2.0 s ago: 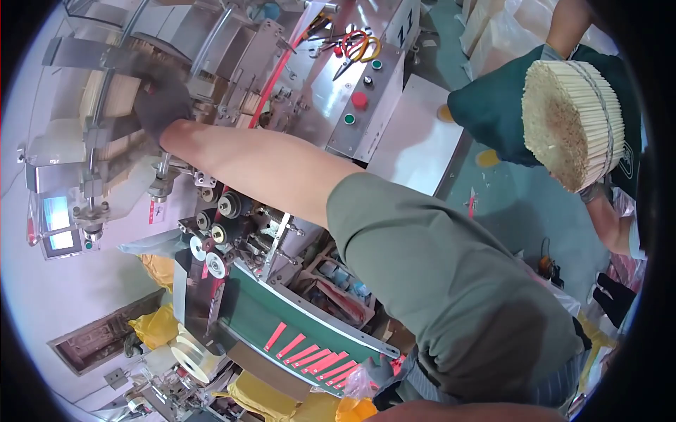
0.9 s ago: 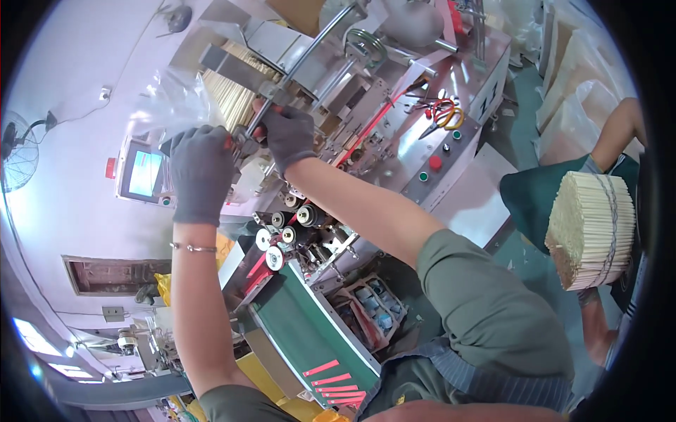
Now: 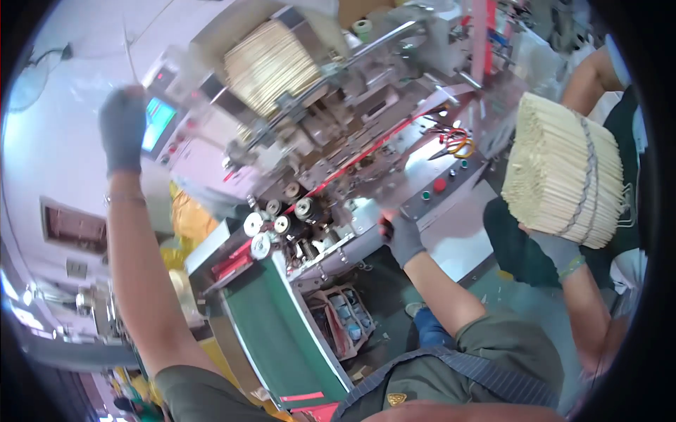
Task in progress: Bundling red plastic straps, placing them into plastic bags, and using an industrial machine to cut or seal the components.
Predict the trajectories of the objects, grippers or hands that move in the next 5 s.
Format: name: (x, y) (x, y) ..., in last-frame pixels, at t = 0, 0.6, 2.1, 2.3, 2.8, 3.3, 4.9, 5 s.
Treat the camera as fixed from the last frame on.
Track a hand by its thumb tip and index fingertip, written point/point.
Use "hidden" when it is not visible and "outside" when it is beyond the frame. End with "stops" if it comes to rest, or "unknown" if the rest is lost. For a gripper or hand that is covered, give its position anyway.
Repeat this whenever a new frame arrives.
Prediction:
clear plastic bag: (95, 84) outside outside outside outside outside outside outside
bundle of red paper-sleeved sticks: hidden outside (353, 413) outside outside outside outside outside
left hand: (136, 93)/(141, 93) outside outside/(341, 418) outside outside outside outside outside
right hand: (387, 213)/(384, 215) outside outside/(341, 409) outside outside outside outside outside

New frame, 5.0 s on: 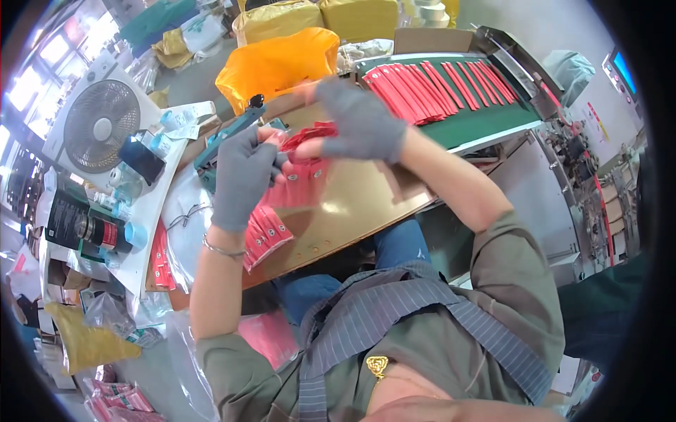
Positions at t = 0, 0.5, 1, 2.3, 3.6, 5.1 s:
clear plastic bag: (298, 169) (286, 199) (281, 176) (139, 340) (219, 352) hidden
bundle of red paper-sleeved sticks: (298, 169) (288, 203) (282, 177) (139, 340) (219, 352) hidden
sealed pack of red sleeves: (264, 234) (264, 234) (264, 234) (148, 340) hidden hidden
teal heat sealer's lever arm: (227, 133) (237, 130) (244, 138) (230, 131) stops
large translucent sack of red packs: (254, 343) (254, 343) (254, 343) (215, 389) (209, 368) hidden
left hand: (280, 140)/(287, 143) (272, 180)/(270, 179) (262, 156)/(261, 169) (198, 397)/(196, 409) (197, 413)/(210, 410) (303, 175)/(287, 169)
right hand: (308, 124)/(321, 110) (268, 88)/(282, 91) (283, 102)/(291, 99) (136, 340)/(135, 334) (210, 321)/(179, 321) (460, 85)/(470, 84)

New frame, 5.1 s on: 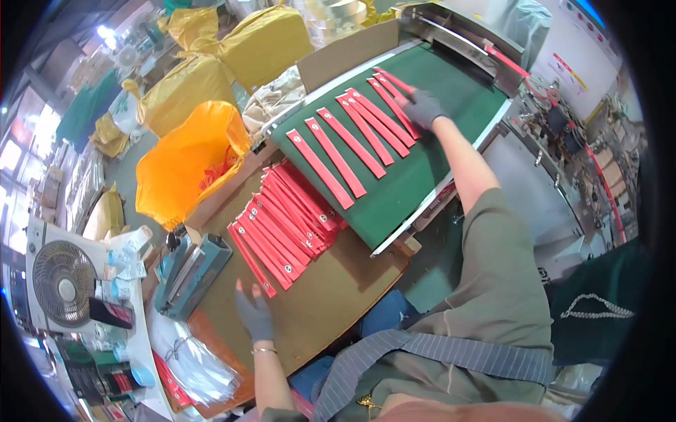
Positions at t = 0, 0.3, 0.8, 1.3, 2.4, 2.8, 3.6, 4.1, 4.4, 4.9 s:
bundle of red paper-sleeved sticks: (285, 224) (279, 227) (270, 261) (271, 260) (297, 393) (296, 403) (312, 388) (324, 358) (316, 381) (309, 387)
clear plastic bag: hidden hidden hidden hidden (183, 394) (193, 391) (215, 411) (262, 387) (256, 395) (237, 387)
left hand: (256, 287)/(239, 281) (254, 241)/(242, 243) (248, 246)/(260, 242) (262, 248)/(263, 242) (276, 369)/(280, 348) (198, 367)/(201, 370) (264, 354)/(265, 351) (285, 352)/(272, 340) (298, 369)/(287, 365) (290, 366)/(290, 373)
right hand: (397, 101)/(408, 91) (283, 218)/(290, 181) (253, 244)/(265, 246) (263, 244)/(278, 236) (248, 374)/(244, 370) (248, 368)/(247, 364) (248, 322)/(242, 325) (265, 298)/(263, 289) (279, 316)/(265, 294) (295, 363)/(282, 324)

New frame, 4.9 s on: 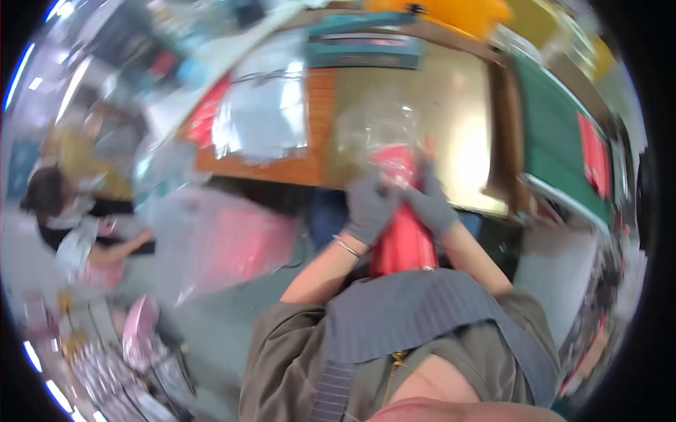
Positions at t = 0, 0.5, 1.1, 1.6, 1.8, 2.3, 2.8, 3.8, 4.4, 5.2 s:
teal heat sealer's lever arm: (362, 22) (362, 22) (362, 22) (362, 22) (362, 22) (364, 25) (354, 38) (369, 22) stops
bundle of red paper-sleeved sticks: (401, 216) (430, 139) (415, 108) (423, 121) (381, 135) (386, 119) (367, 96) (363, 107) (363, 107) (363, 100)
clear plastic bag: (386, 137) (420, 147) (409, 112) (417, 125) (374, 138) (389, 110) (369, 91) (363, 107) (363, 107) (363, 100)
clear plastic bag: hidden hidden hidden hidden hidden hidden hidden (262, 120) (146, 223) (376, 99)
left hand: (396, 183)/(386, 190) (385, 92)/(379, 92) (378, 68)/(379, 68) (412, 69)/(413, 73) (455, 92)/(444, 83) (383, 91)/(379, 89) (356, 73)/(354, 75) (278, 86)/(289, 92) (132, 229)/(135, 226) (416, 121)/(401, 96)
right hand: (398, 186)/(422, 147) (470, 104)/(468, 99) (484, 73)/(484, 70) (479, 80)/(487, 59) (465, 100)/(465, 90) (411, 3)/(423, 6) (406, 25)/(409, 28) (397, 108)/(388, 97) (373, 127)/(363, 117) (415, 185)/(421, 159)

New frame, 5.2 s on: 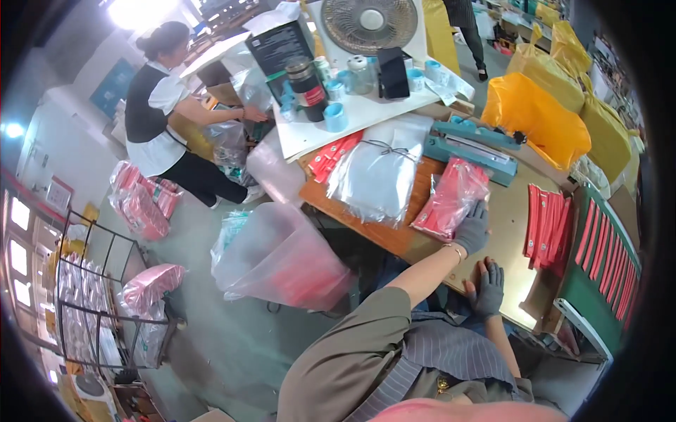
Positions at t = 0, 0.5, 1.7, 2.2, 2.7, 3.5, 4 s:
bundle of red paper-sleeved sticks: (451, 198) (437, 190) (416, 194) stops
clear plastic bag: (451, 198) (437, 190) (416, 194) stops
clear plastic bag: (462, 200) (464, 189) (482, 196) (487, 197) (484, 171) (492, 209) (487, 278)
bundle of red paper-sleeved sticks: (547, 227) (547, 227) (550, 220) (509, 217) (505, 210) (438, 277) (467, 277)
left hand: (487, 229)/(481, 204) (457, 196)/(461, 186) (514, 206)/(504, 198) (521, 194)/(519, 201) (507, 236)/(510, 202) (488, 200)/(497, 202) (453, 307)/(438, 303)
right hand: (468, 282)/(481, 261) (465, 282)/(480, 263) (567, 238)/(578, 225) (526, 202)/(533, 213) (516, 230)/(530, 187) (457, 237)/(456, 208) (472, 306)/(461, 292)

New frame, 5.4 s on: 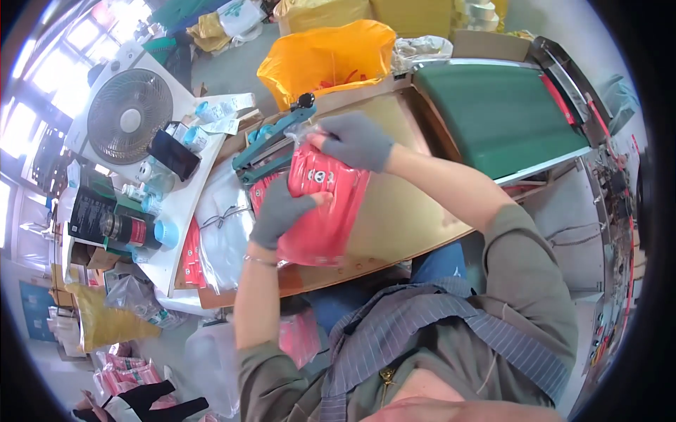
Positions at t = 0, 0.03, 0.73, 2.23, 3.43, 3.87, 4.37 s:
teal heat sealer's lever arm: (272, 135) (272, 135) (268, 150) (266, 142) stops
large translucent sack of red packs: (238, 357) (238, 357) (238, 357) (261, 348) (237, 362) stops
bundle of red paper-sleeved sticks: (262, 192) (262, 192) (262, 192) (264, 347) hidden hidden hidden
clear plastic bag: (262, 192) (262, 192) (262, 192) (264, 347) hidden hidden hidden
clear plastic bag: (322, 198) (320, 205) (301, 197) (261, 333) hidden hidden hidden
bundle of red paper-sleeved sticks: (322, 203) (320, 210) (301, 197) (261, 333) hidden hidden hidden
clear plastic bag: hidden hidden hidden (231, 251) (242, 263) (328, 255) (229, 358)
left hand: (315, 185)/(307, 168) (320, 194)/(313, 177) (285, 188)/(262, 187) (231, 383)/(243, 379) (249, 251)/(258, 251) (302, 263)/(323, 262) outside
right hand: (315, 145)/(326, 142) (309, 143)/(320, 140) (305, 116)/(310, 114) (271, 317)/(254, 320) (386, 246)/(383, 227) (349, 224)/(360, 222) (371, 243)/(377, 213)

